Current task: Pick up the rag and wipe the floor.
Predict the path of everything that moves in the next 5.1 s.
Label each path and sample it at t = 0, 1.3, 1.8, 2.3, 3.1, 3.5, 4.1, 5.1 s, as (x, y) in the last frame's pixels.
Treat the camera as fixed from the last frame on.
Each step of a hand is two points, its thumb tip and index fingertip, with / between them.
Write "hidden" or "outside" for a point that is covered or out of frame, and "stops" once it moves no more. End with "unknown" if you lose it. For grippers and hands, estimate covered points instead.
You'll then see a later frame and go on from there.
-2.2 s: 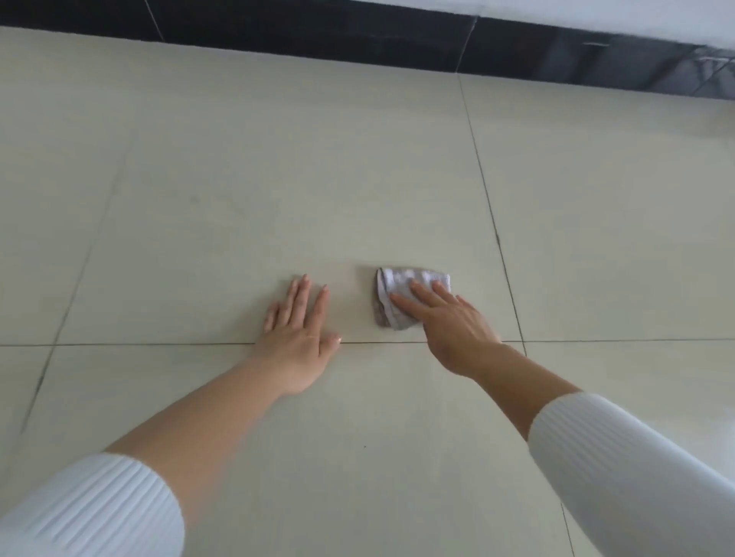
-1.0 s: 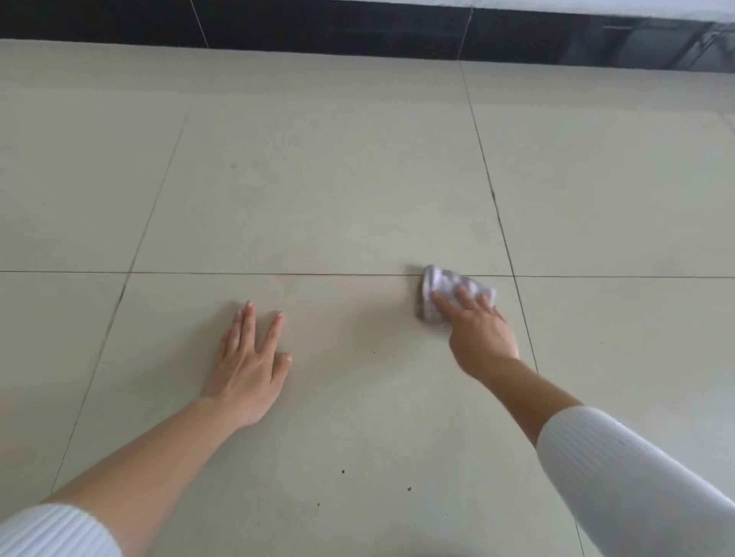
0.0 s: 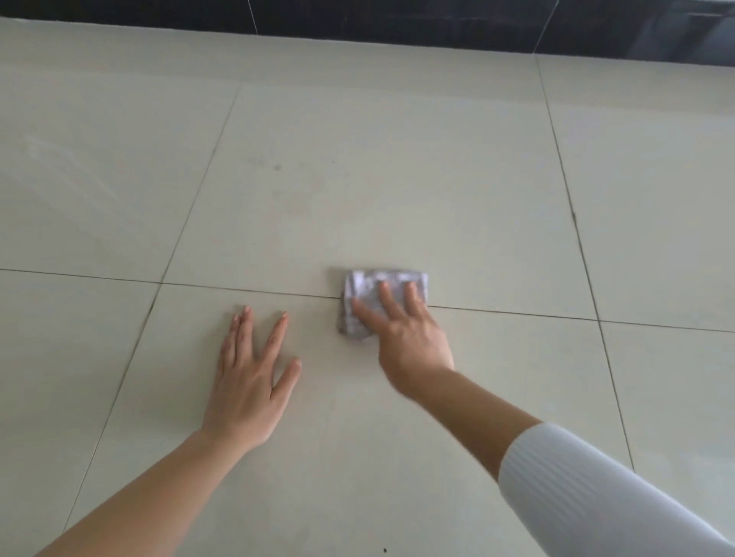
folded pale purple rag: (382, 301) (390, 201) (345, 154) (381, 116) (390, 105) (304, 109) (291, 194) (482, 335)
left hand: (294, 357)/(279, 313) (252, 217)/(232, 195) (251, 217)/(232, 198) (250, 219)/(233, 199) (248, 221)/(231, 201) (250, 223)/(232, 201) (244, 218)/(226, 194) (307, 344)/(287, 304)
right hand: (394, 329)/(354, 303) (408, 214)/(380, 190) (351, 170)/(329, 145) (383, 137)/(370, 106) (390, 128)/(384, 106) (310, 128)/(288, 108) (310, 208)/(269, 191) (520, 363)/(463, 318)

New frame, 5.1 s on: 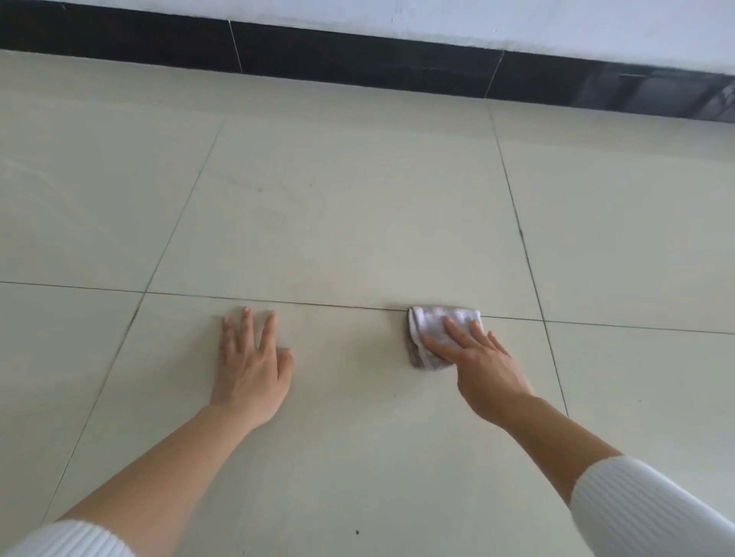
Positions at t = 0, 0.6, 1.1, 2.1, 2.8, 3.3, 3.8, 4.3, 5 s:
folded pale purple rag: (443, 334) (317, 461) (404, 296) (358, 276) (240, 251) (141, 315) (193, 215) (184, 196) (193, 141)
left hand: (285, 348)/(266, 311) (287, 362)/(271, 322) (225, 381)/(203, 343) (139, 407)/(101, 383) (97, 311)/(87, 276) (84, 253)/(104, 230) (88, 255)/(103, 230) stops
right hand: (476, 358)/(426, 319) (369, 542)/(330, 500) (421, 317)/(389, 284) (361, 302)/(335, 270) (254, 264)/(224, 245) (150, 363)/(129, 325) (212, 233)/(178, 206) (198, 220)/(168, 193) (198, 162)/(180, 138)

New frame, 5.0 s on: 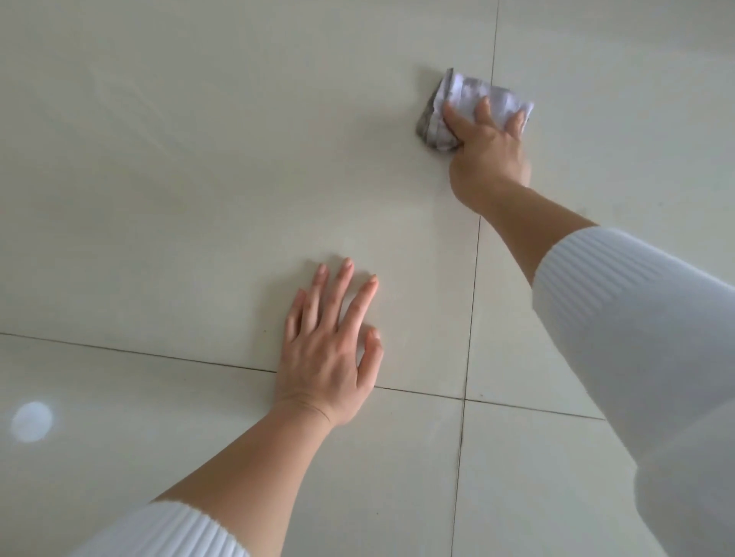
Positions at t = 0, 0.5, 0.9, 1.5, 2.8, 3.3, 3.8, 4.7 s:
folded pale purple rag: (474, 113) (463, 158) (376, 152) (362, 375) (219, 222) (190, 86) (253, 221) (200, 329)
left hand: (366, 329)/(366, 280) (368, 331)/(367, 279) (367, 330)/(369, 279) (203, 332)/(190, 283) (159, 321)/(139, 276) (161, 323)/(140, 279) (165, 326)/(142, 280) (141, 321)/(136, 272)
right hand: (480, 154)/(444, 101) (483, 198)/(449, 155) (400, 178)/(348, 143) (389, 430)/(337, 371) (251, 256)/(192, 220) (205, 116)/(163, 83) (281, 248)/(231, 216) (219, 350)/(173, 300)

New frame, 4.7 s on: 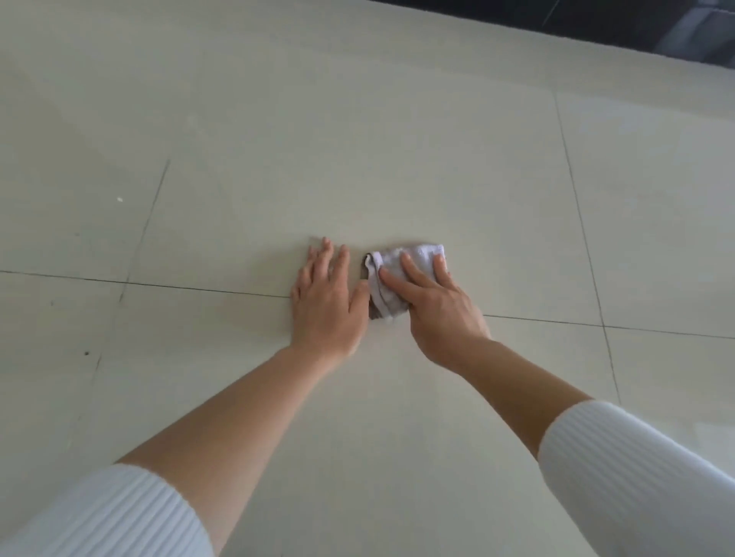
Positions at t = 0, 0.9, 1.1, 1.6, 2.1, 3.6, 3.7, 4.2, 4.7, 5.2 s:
folded pale purple rag: (404, 279) (510, 318) (516, 368) (518, 410) (491, 506) (435, 306) (390, 312) outside (301, 471) outside
left hand: (359, 274)/(340, 240) (288, 353)/(276, 312) (321, 386)/(313, 337) (352, 414)/(341, 356) (335, 436)/(326, 375) (192, 429)/(195, 376) (184, 433)/(191, 379) (183, 418)/(159, 370) (229, 443)/(206, 390) outside
right hand: (420, 296)/(381, 257) (529, 344)/(492, 307) (526, 411)/(491, 357) (553, 448)/(496, 401) outside/(463, 502) (444, 341)/(422, 292) (393, 345)/(374, 286) outside (356, 508)/(312, 490) outside

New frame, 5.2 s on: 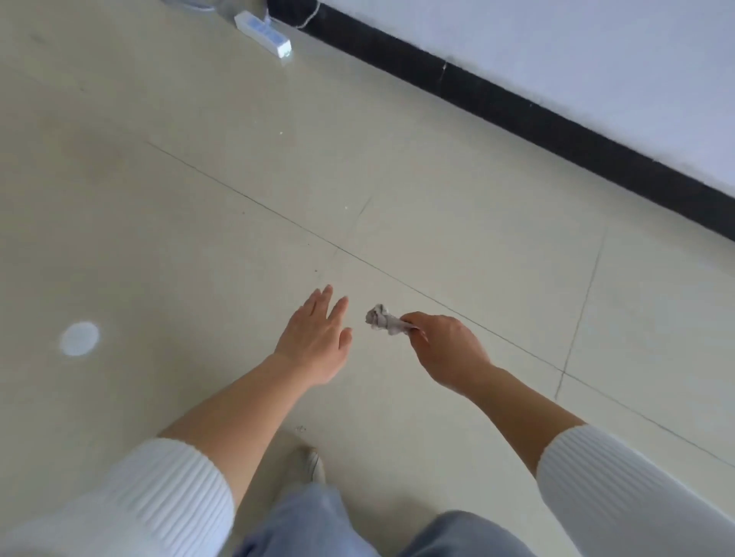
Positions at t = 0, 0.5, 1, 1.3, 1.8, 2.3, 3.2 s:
folded pale purple rag: (389, 320) hidden hidden hidden hidden hidden outside

